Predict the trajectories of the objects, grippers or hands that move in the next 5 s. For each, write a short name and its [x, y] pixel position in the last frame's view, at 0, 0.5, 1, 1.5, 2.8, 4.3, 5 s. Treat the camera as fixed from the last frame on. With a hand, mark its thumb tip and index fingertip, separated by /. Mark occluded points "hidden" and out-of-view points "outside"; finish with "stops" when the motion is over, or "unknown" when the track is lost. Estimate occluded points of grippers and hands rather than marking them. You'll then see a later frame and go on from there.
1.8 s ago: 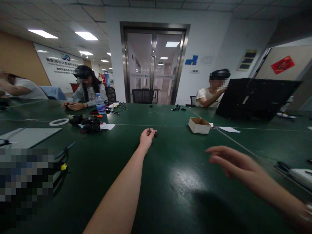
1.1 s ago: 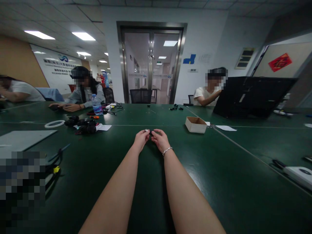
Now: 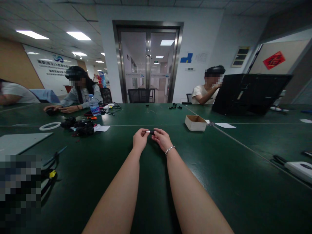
left hand: [148, 133]/[149, 130] [148, 131]/[148, 135] [147, 130]/[146, 139] [148, 130]/[148, 137] [146, 130]/[148, 130] stops

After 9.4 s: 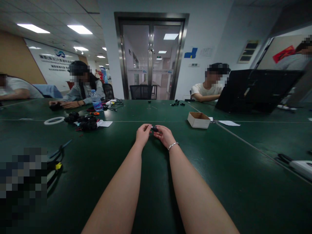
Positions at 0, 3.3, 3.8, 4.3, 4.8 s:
right hand: [156, 128]/[156, 126] [153, 138]/[155, 136] [155, 136]/[154, 133] [155, 135]/[154, 132] [157, 132]/[156, 128]

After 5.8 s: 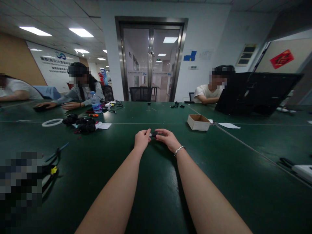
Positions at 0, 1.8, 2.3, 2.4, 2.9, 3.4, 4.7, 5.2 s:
right hand: [155, 137]/[155, 131] [159, 129]/[159, 131] [158, 129]/[159, 131] [158, 129]/[159, 131] [158, 130]/[158, 131] stops

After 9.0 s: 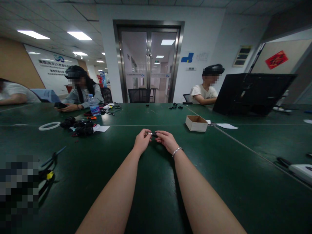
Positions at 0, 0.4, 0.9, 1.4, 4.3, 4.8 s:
small black connector with metal tip: [154, 135] [153, 135] [153, 135] [152, 136] [145, 137] [145, 137]
right hand: [155, 134]/[156, 132] [155, 134]/[155, 132] [155, 136]/[155, 131] [153, 140]/[154, 134] unknown

